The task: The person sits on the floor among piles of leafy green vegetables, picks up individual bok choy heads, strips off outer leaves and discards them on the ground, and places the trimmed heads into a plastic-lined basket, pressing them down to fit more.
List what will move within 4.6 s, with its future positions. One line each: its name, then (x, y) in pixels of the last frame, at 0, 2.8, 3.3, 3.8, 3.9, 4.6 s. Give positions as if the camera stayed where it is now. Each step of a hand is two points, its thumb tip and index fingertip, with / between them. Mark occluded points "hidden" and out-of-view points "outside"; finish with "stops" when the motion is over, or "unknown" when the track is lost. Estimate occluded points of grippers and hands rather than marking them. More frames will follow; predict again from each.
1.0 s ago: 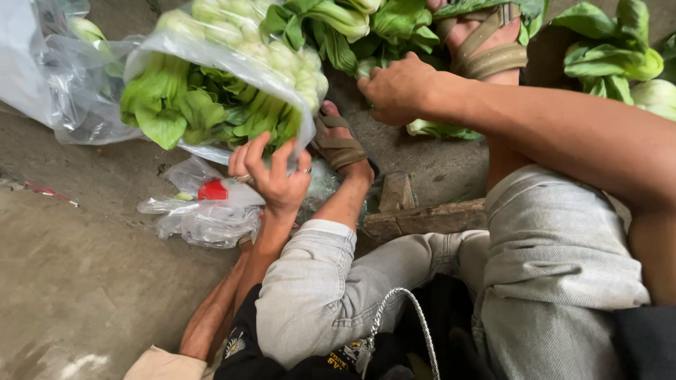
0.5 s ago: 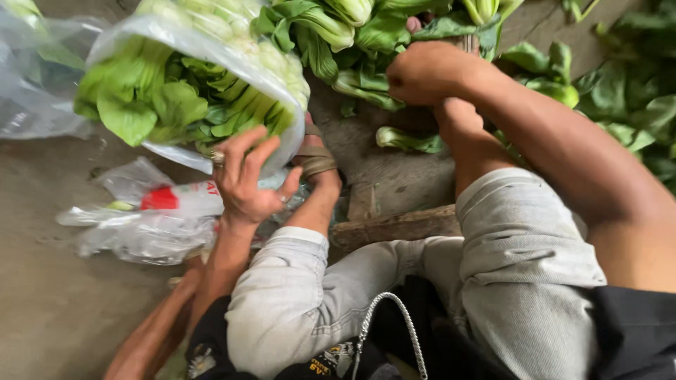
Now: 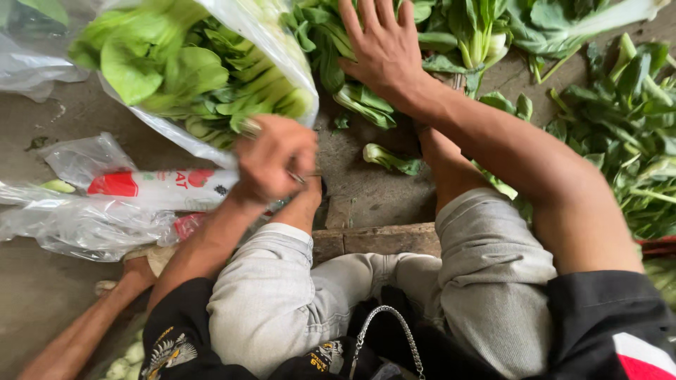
clear plastic bag of bok choy: (201, 69) (189, 43) (202, 65) (192, 90) stops
small bok choy head: hidden hidden outside outside outside (365, 145)
left hand: (314, 139)/(312, 134) (297, 42)/outside (280, 62)/outside unknown

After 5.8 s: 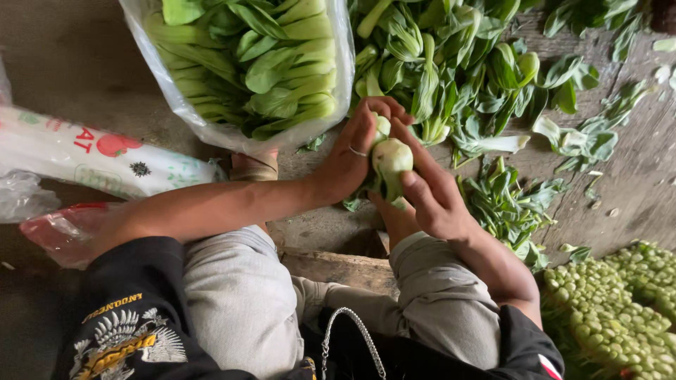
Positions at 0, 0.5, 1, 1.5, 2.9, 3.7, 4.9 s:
small bok choy head: (378, 129) (356, 117) (349, 127) (279, 125) hidden hidden hidden
pale bok choy head: (392, 160) (363, 150) (358, 157) (288, 165) hidden hidden hidden
round bok choy head: hidden hidden hidden hidden hidden (556, 152) (190, 140)
light green bok choy head: hidden hidden hidden hidden hidden (576, 183) (194, 110)
left hand: (372, 116)/(391, 117) (344, 95)/(370, 115) (353, 108)/(368, 129) (243, 79)/(184, 16) (183, 93)/(149, 86) (543, 142)/(597, 92) (216, 129)/(209, 128)
right hand: (404, 177)/(399, 123) (368, 168)/(388, 125) (373, 173)/(375, 142) (297, 175)/(285, 94) (484, 133)/(543, 126) (538, 134)/(568, 124) (245, 130)/(205, 110)

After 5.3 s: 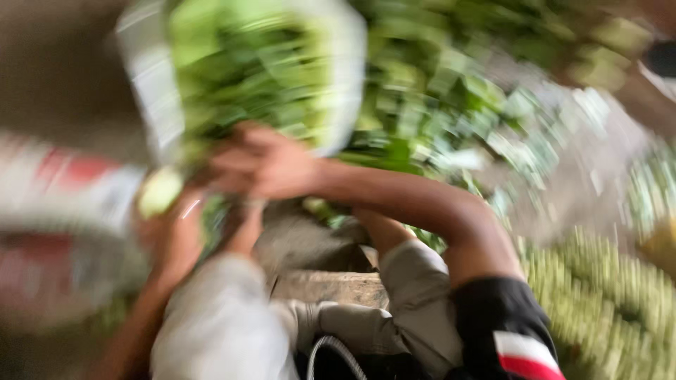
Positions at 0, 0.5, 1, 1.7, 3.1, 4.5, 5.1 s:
clear plastic bag of bok choy: (248, 74) (248, 74) (247, 93) (250, 86) (228, 112) stops
round bok choy head: (161, 193) (121, 184) (232, 61) hidden hidden hidden hidden
bunch of bok choy: hidden hidden hidden hidden (478, 73) (347, 99) (379, 90)
left hand: (202, 184)/(182, 177) (159, 183)/(124, 160) (155, 27)/(129, 13) (144, 35)/(132, 24) (172, 69)/(160, 78) (365, 119)/(350, 62) (313, 147)/(313, 87)
right hand: (243, 178)/(215, 172) (250, 198)/(220, 179) (240, 89)/(244, 39) (221, 124)/(192, 92) (470, 98)/(490, 63) (400, 111)/(421, 82) (371, 127)/(400, 63)

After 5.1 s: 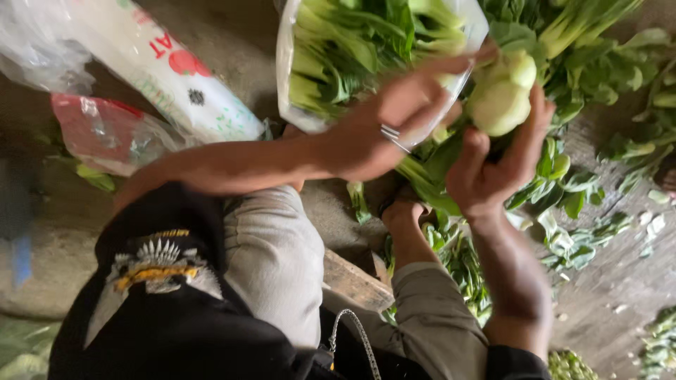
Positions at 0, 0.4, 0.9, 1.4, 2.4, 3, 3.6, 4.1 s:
clear plastic bag of bok choy: (375, 53) (370, 55) (367, 56) (397, 55) (351, 60) (374, 42) (376, 36) (389, 89)
long bok choy head: hidden hidden hidden hidden (418, 122) (391, 134) (406, 135) (406, 135)
right hand: (473, 130)/(534, 83) (355, 8)/outside (341, 22)/outside (503, 175)/(529, 158) (394, 138)/(404, 141) (400, 152)/(416, 135) (390, 145)/(398, 124) (402, 150)/(440, 115)

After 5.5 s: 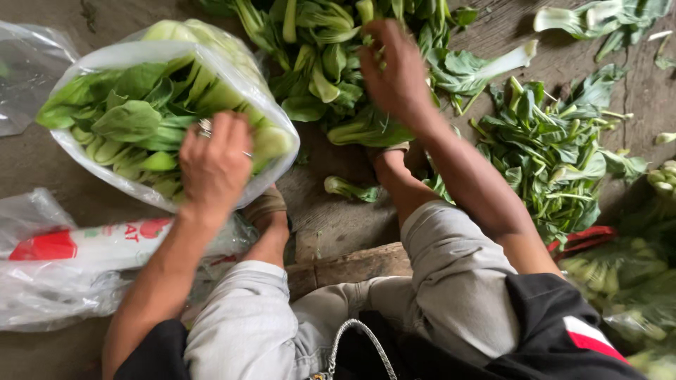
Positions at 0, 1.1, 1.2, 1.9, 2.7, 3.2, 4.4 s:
clear plastic bag of bok choy: (169, 116) (169, 116) (169, 116) (169, 116) (169, 116) (208, 93) (190, 125)
small bok choy head: hidden (331, 177) (340, 172) (268, 174) (332, 147) (154, 181) hidden
large leafy bok choy head: hidden hidden (552, 18) (327, 162) (362, 185) (178, 200) hidden
left hand: (247, 128)/(245, 122) (355, 202)/(357, 164) (367, 198)/(369, 166) (300, 207)/(288, 128) (334, 154)/(269, 79) (187, 182)/(184, 185) (122, 150)/(102, 153)

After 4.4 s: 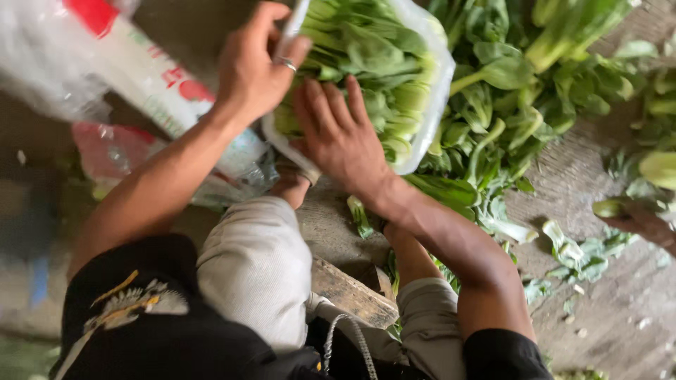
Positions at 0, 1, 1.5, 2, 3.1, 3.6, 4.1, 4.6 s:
small bok choy head: hidden (435, 196) (393, 226) (416, 226) (518, 221) (454, 150) hidden hidden
dark-leaved bok choy head: (444, 190) (435, 194) (433, 195) (528, 196) (534, 195) (495, 113) (378, 69) (386, 75)
left hand: (298, 44)/(279, 27) (438, 252)/(481, 247) (384, 241)/(406, 226) (419, 238)/(442, 224) (494, 238)/(527, 190) (307, 25)/(282, 8) (306, 14)/(299, 18) (294, 23)/(290, 23)
right hand: (295, 150)/(300, 99) (468, 242)/(484, 203) (384, 182)/(389, 168) (527, 202)/(546, 181) (478, 229)/(531, 189) (443, 145)/(514, 108) (304, 99)/(319, 19) (294, 72)/(315, 11)

